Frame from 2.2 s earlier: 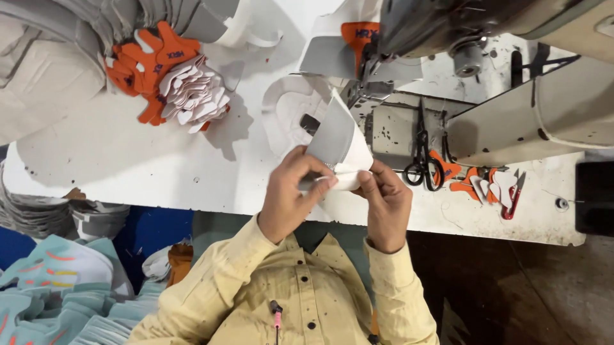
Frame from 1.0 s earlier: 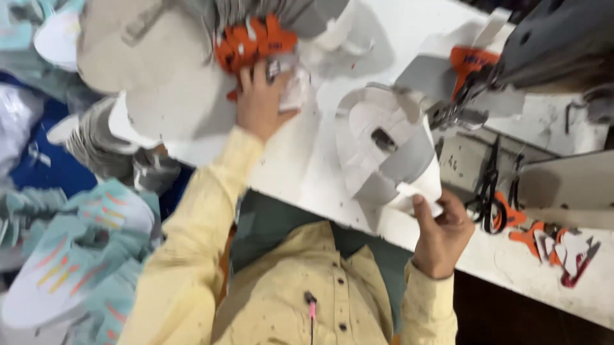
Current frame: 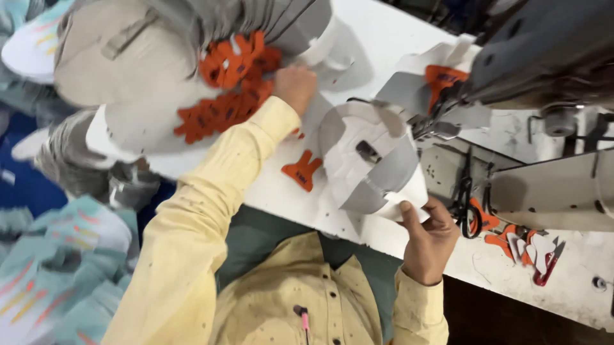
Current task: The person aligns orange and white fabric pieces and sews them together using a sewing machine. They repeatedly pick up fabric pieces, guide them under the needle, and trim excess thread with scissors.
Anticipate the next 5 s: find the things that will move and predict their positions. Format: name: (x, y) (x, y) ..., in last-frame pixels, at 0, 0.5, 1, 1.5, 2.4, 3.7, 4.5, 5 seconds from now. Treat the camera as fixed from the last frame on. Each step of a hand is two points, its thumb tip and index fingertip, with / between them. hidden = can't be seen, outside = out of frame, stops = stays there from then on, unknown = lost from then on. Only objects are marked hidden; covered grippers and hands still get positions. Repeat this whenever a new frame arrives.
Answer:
grey and white shoe upper: (372, 158) (376, 155) (386, 158) (395, 154) (391, 152) (404, 209) (431, 129) (438, 124)
orange HRX patch: hidden hidden (295, 150) (398, 189) (401, 184) (386, 227) (416, 134) (419, 124)
left hand: (305, 77)/(303, 76) (283, 84)/(290, 75) (295, 130)/(300, 127) (393, 184)/(404, 173) (402, 181)/(403, 168) (384, 230)/(388, 201) (413, 132)/(414, 91) (409, 117)/(423, 78)
right hand: (408, 200)/(413, 191) (407, 196)/(409, 186) (412, 192)/(415, 181) (413, 189)/(415, 179) (412, 192)/(416, 178) (426, 257)/(400, 220) (462, 166)/(434, 120) (458, 163)/(445, 133)

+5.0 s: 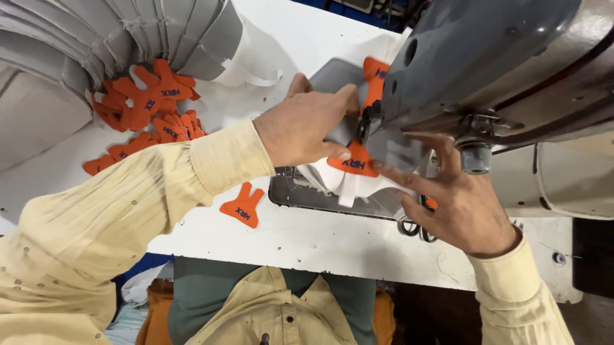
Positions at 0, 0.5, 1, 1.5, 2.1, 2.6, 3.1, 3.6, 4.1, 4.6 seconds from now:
grey and white shoe upper: (374, 158) (367, 160) (367, 156) (349, 144) (335, 140) (344, 155) (343, 148) (348, 150) (351, 167) (351, 167)
grey and white shoe upper with orange patch: (353, 77) (353, 77) (353, 77) (353, 77) (353, 77) (353, 77) (353, 77) (353, 77) (302, 115) outside
orange HRX patch: (354, 160) (344, 142) (347, 131) (352, 123) (342, 123) (342, 157) (339, 140) (349, 138) (348, 148) (348, 148)
black scissors: (414, 224) (414, 224) (414, 224) (414, 224) (414, 224) (414, 224) (414, 224) (422, 207) (307, 273) (342, 279)
left hand: (343, 153)/(349, 110) (342, 124)/(385, 87) (348, 117)/(411, 91) (339, 122)/(358, 87) (334, 124)/(336, 81) (344, 175)/(341, 152) (344, 152)/(336, 139) (344, 166)/(336, 148) (274, 138)/(270, 126) (263, 122)/(223, 62)
right hand: (402, 196)/(382, 168) (360, 208)/(354, 163) (358, 195)/(360, 158) (399, 173)/(385, 147) (401, 162)/(383, 138) (394, 123)/(390, 109) (429, 143)/(432, 144) (416, 220)/(431, 199) (320, 299)/(315, 268) (326, 266)/(332, 259)

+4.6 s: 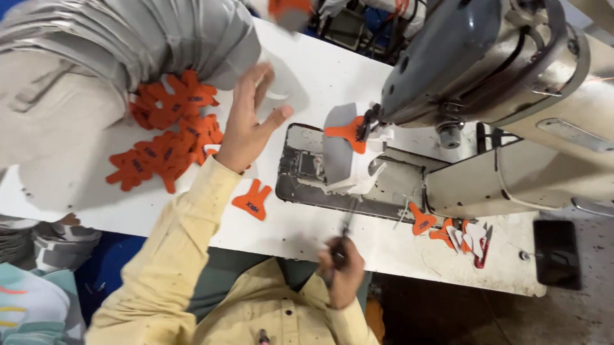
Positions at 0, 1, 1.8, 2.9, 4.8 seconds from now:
grey and white shoe upper: (350, 151) (351, 143) (346, 152) (356, 152) (365, 118)
orange HRX patch: (349, 132) (350, 114) (345, 120) (347, 142) (372, 105)
black scissors: (343, 238) (417, 195) stops
left hand: (287, 111)/(258, 67) (352, 120)/(353, 112) (324, 137)/(323, 107) (334, 173)/(343, 148) (98, 113)/(48, 104)
right hand: (323, 249)/(327, 244) (374, 174)/(370, 149) (375, 173)/(372, 147) (386, 162)/(374, 146) unknown

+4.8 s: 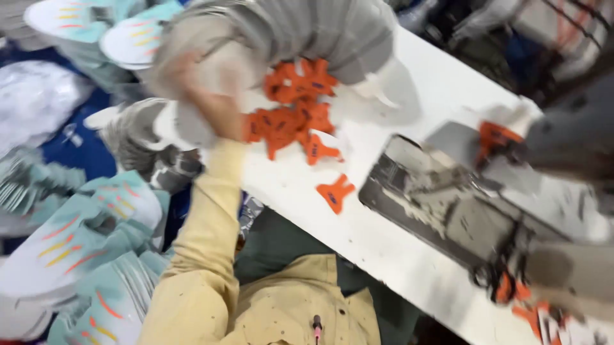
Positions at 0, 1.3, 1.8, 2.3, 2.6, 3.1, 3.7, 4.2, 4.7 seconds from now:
grey and white shoe upper: (206, 58) (449, 207) (438, 209) (432, 207) (432, 206) (427, 208) (438, 199) stops
orange HRX patch: (335, 194) (335, 194) (335, 194) (335, 194) (335, 194) (335, 196) (436, 240) (434, 229) (430, 231)
left hand: (247, 71)/(218, 55) (435, 256)/(440, 214) (433, 247)/(426, 239) (432, 242)/(416, 240) (415, 225)/(400, 215) (336, 200)/(329, 192) (429, 237)/(433, 219) (429, 226)/(432, 215) (427, 230)/(419, 208)

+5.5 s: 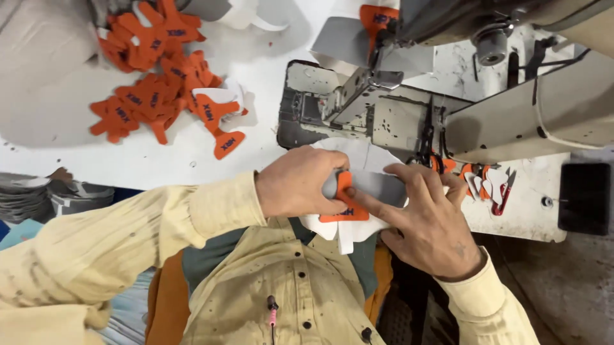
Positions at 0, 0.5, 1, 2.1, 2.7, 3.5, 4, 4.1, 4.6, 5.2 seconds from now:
grey and white shoe upper: (369, 43) (369, 43) (369, 43) (369, 43) (369, 43) (369, 43) (369, 43) (369, 43) (369, 43) (317, 45)
grey and white shoe upper: (360, 192) (382, 141) (386, 96) (391, 87) (374, 74) (368, 91) (376, 76) (371, 77) (365, 84) (375, 95)
orange HRX patch: (377, 22) (377, 22) (377, 22) (377, 22) (377, 22) (377, 22) (377, 22) (377, 22) (377, 22) (309, 68)
orange HRX patch: (343, 203) (365, 140) (370, 97) (372, 69) (374, 49) (366, 78) (375, 65) stops
black scissors: (429, 142) (429, 142) (429, 142) (429, 142) (429, 142) (429, 142) (429, 142) (429, 142) (440, 128) (440, 182)
left hand: (343, 211)/(337, 184) (360, 145)/(361, 97) (367, 96)/(363, 46) (370, 57)/(399, 16) (363, 55)/(398, 19) (363, 102)/(338, 81) (374, 85)/(352, 68) (374, 80)/(351, 66) (355, 101)/(333, 88) (289, 66)/(274, 64)
right hand: (386, 232)/(348, 194) (396, 180)/(375, 128) (411, 136)/(385, 77) (394, 130)/(392, 78) (396, 108)/(392, 67) (416, 76)/(411, 59) (415, 47)/(403, 37) (424, 53)/(416, 42) (416, 166)/(425, 151) (434, 208)/(421, 194)

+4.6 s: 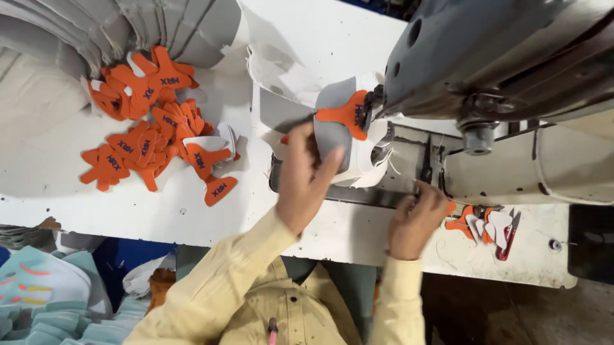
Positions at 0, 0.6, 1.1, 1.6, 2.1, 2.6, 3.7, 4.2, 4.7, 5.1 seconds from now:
grey and white shoe upper: (283, 105) (276, 109) (244, 121) hidden hidden hidden hidden hidden hidden hidden
grey and white shoe upper: (347, 134) (357, 145) (357, 145) (357, 145) (355, 128) (357, 134) (362, 142) (355, 142) (365, 131) (371, 115)
orange HRX patch: (285, 140) (271, 129) (251, 148) hidden hidden hidden hidden hidden hidden hidden
orange HRX patch: (347, 114) (351, 118) (351, 118) (351, 118) (354, 103) (349, 93) (350, 129) (360, 136) (364, 123) (366, 106)
black scissors: (425, 177) (427, 234) (302, 171) (393, 233) (444, 214) stops
left hand: (337, 151)/(315, 136) (270, 117)/(255, 113) (259, 131)/(246, 128) (309, 110)/(301, 88) (360, 115)/(361, 96) (356, 100)/(355, 90) (320, 146)/(349, 125) (348, 185)/(358, 152) (357, 169)/(366, 135) (333, 140)/(351, 119)
right hand: (407, 204)/(414, 190) (424, 252)/(411, 235) (306, 179)/(306, 166) (363, 231)/(376, 226) (371, 171)/(383, 143) (392, 161)/(382, 130) (392, 159)/(378, 138) (408, 137)/(387, 120) (411, 123)/(392, 108) (408, 129)/(398, 125)

